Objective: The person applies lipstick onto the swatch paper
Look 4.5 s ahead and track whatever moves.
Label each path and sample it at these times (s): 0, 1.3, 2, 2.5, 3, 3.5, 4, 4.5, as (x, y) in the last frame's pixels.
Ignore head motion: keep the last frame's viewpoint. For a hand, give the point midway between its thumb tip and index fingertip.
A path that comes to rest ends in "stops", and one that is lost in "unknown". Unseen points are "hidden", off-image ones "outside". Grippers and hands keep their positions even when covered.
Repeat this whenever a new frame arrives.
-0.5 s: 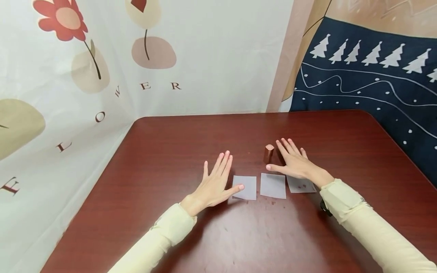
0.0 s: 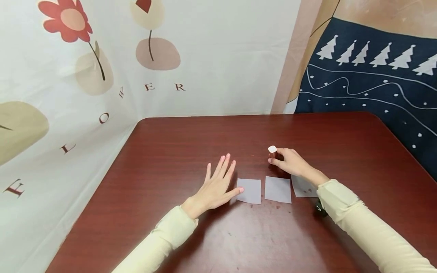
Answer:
rose-gold lipstick tube: (272, 159) (268, 174) (288, 171) (289, 169) (289, 168) (283, 157) (274, 163) (266, 166)
lipstick cap: (272, 151) hidden (214, 170) (231, 168) (236, 169) stops
left hand: (233, 174) (240, 174) (213, 175) (228, 173) (233, 171) (251, 160) (265, 160) (257, 163)
right hand: (265, 161) (269, 178) (285, 180) (284, 177) (283, 177) (277, 169) (269, 169) (264, 170)

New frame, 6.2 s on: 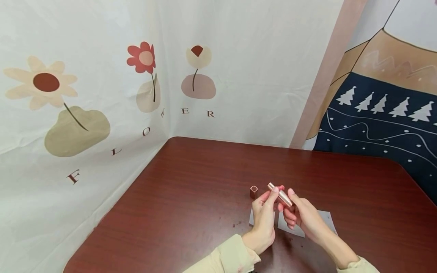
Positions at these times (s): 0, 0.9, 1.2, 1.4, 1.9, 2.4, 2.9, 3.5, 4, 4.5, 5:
rose-gold lipstick tube: (281, 195) (284, 194) (284, 193) (282, 196) (282, 200) (279, 200) (275, 199) (275, 199) (274, 200) stops
left hand: (272, 190) (268, 192) (254, 197) (252, 204) stops

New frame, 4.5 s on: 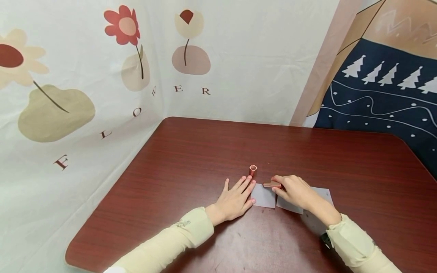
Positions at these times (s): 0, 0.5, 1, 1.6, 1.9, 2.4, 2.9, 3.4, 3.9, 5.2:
rose-gold lipstick tube: (273, 184) (273, 186) (273, 187) (274, 189) (274, 189) (273, 191) (273, 192) stops
right hand: (266, 185) (266, 187) (266, 188) (266, 191) (266, 191) (266, 192) (266, 193) (266, 193) stops

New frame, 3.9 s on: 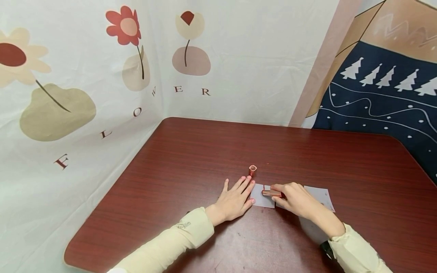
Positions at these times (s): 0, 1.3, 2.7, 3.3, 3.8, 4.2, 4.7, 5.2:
right hand: (266, 194) (266, 196) (265, 200) (265, 200) (266, 202) stops

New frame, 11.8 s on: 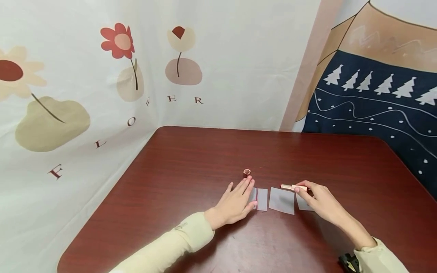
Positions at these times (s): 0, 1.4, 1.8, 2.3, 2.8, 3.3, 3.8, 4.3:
left hand: (249, 192) (274, 194) stops
right hand: (289, 190) (289, 184) (286, 184) (284, 182) (282, 183) (281, 185) (282, 188) (282, 190)

